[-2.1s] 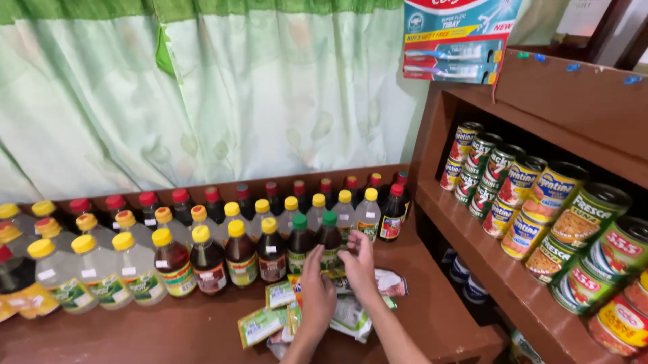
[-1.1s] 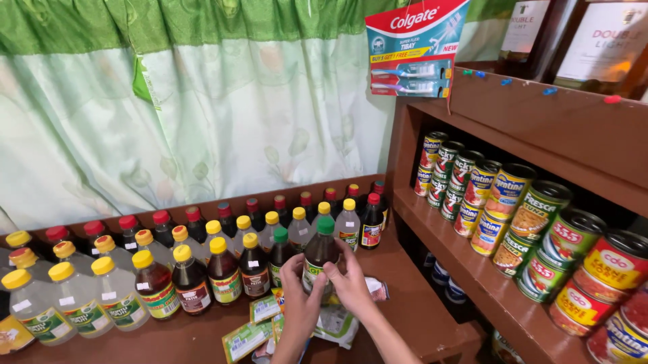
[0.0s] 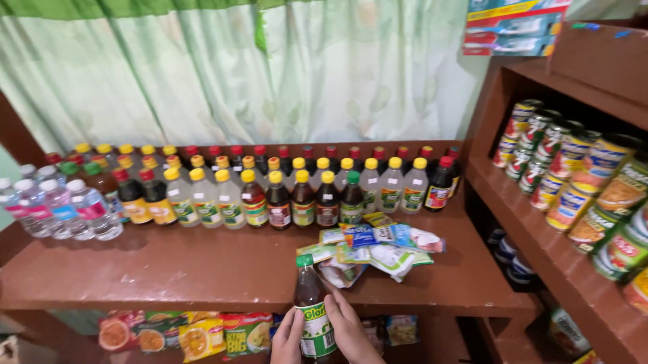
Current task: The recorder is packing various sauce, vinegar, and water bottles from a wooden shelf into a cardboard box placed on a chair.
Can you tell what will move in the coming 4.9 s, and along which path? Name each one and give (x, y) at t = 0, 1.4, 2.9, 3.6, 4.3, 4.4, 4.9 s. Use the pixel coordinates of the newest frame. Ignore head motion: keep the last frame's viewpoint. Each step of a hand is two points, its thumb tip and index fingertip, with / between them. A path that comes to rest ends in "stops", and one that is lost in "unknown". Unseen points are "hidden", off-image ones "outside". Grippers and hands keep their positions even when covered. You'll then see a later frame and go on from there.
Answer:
dark sauce bottle with green cap: (314, 311) outside outside outside outside outside outside
left hand: (299, 314)/(306, 303) outside outside outside outside outside outside
right hand: (329, 295)/(319, 281) outside outside outside outside outside outside

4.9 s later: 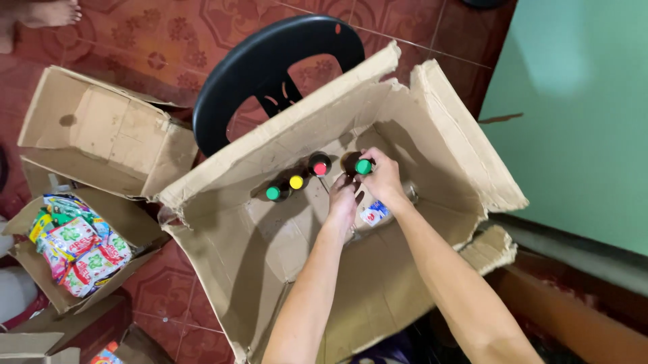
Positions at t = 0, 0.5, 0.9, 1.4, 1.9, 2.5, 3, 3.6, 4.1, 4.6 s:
dark sauce bottle with green cap: (357, 166) (348, 159) (345, 153) (351, 146) stops
left hand: (356, 185)/(355, 171) (349, 181)/(349, 169) (344, 180)/(338, 172) (343, 186)/(343, 175) (337, 218)/(351, 209) outside outside outside outside outside
right hand: (357, 177)/(363, 159) (345, 167)/(350, 151) (343, 162)/(345, 146) (353, 168)/(363, 141) (371, 228)/(377, 212) outside outside outside outside outside

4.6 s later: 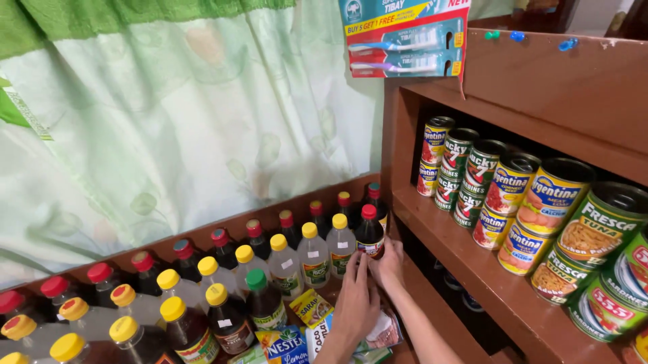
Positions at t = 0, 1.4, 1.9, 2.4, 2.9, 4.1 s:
soy sauce bottle with red cap: (370, 235) outside outside outside outside outside
left hand: (371, 284)/(362, 254) outside/(326, 334) outside outside outside outside
right hand: (365, 256)/(382, 232) outside/(380, 344) outside outside outside outside

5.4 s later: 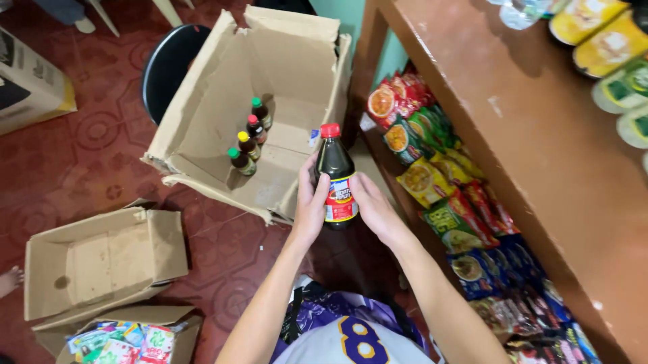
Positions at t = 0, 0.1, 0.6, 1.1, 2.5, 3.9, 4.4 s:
soy sauce bottle with red cap: (336, 180) (322, 171) (291, 126) (270, 110) (236, 186) (229, 182) (228, 180)
left hand: (326, 176)/(317, 155) (312, 169)/(303, 147) (284, 128)/(269, 111) (284, 116)/(252, 104) (241, 178)/(225, 183) (236, 173)/(224, 189) (244, 164)/(235, 174)
right hand: (354, 176)/(341, 179) (337, 168)/(327, 174) (301, 112)/(293, 122) (263, 79)/(260, 83) (220, 153)/(215, 149) (235, 157)/(213, 153) (234, 149)/(228, 143)

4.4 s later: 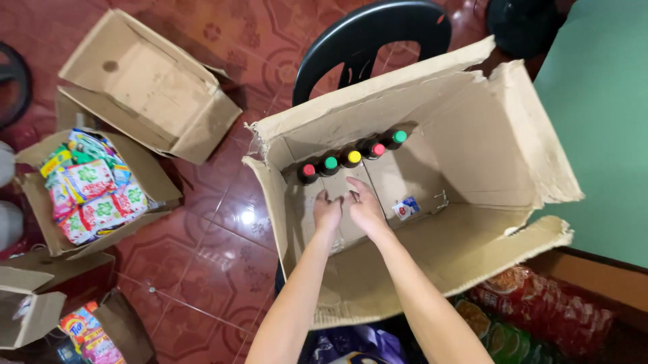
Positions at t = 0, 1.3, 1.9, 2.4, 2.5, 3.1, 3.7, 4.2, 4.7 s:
left hand: (339, 199)/(323, 191) outside outside outside outside outside outside outside outside
right hand: (347, 195)/(348, 178) outside outside outside outside outside outside outside outside

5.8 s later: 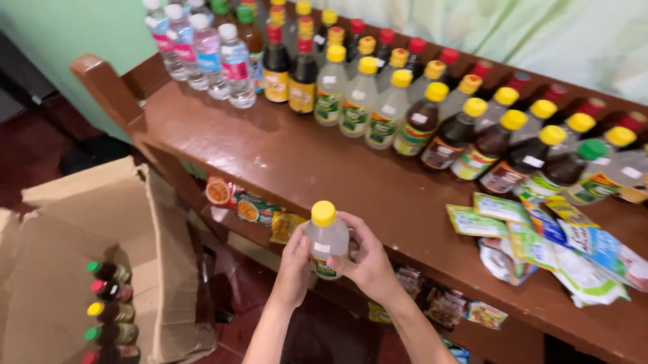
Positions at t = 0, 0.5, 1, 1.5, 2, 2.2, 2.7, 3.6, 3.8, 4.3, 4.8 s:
clear vinegar bottle with yellow cap: (326, 241) (202, 261) (141, 275) (101, 247) (100, 236) (93, 234) (99, 242) (108, 252) stops
left hand: (304, 236)/(321, 219) (184, 266)/(200, 248) (125, 284)/(134, 264) (97, 257)/(95, 247) (97, 247)/(115, 243) (101, 247)/(117, 244) (109, 254)/(118, 248) (116, 254)/(121, 252) (121, 258)/(123, 255) (121, 280)/(135, 271) (99, 259)/(119, 245)
right hand: (326, 262)/(334, 216) (201, 281)/(207, 238) (134, 293)/(142, 252) (79, 253)/(85, 233) (79, 240)/(83, 226) (85, 242)/(86, 227) (92, 248)/(93, 235) (106, 257)/(100, 240) (115, 255)/(116, 237) (118, 264)/(128, 261) (106, 252)/(111, 246)

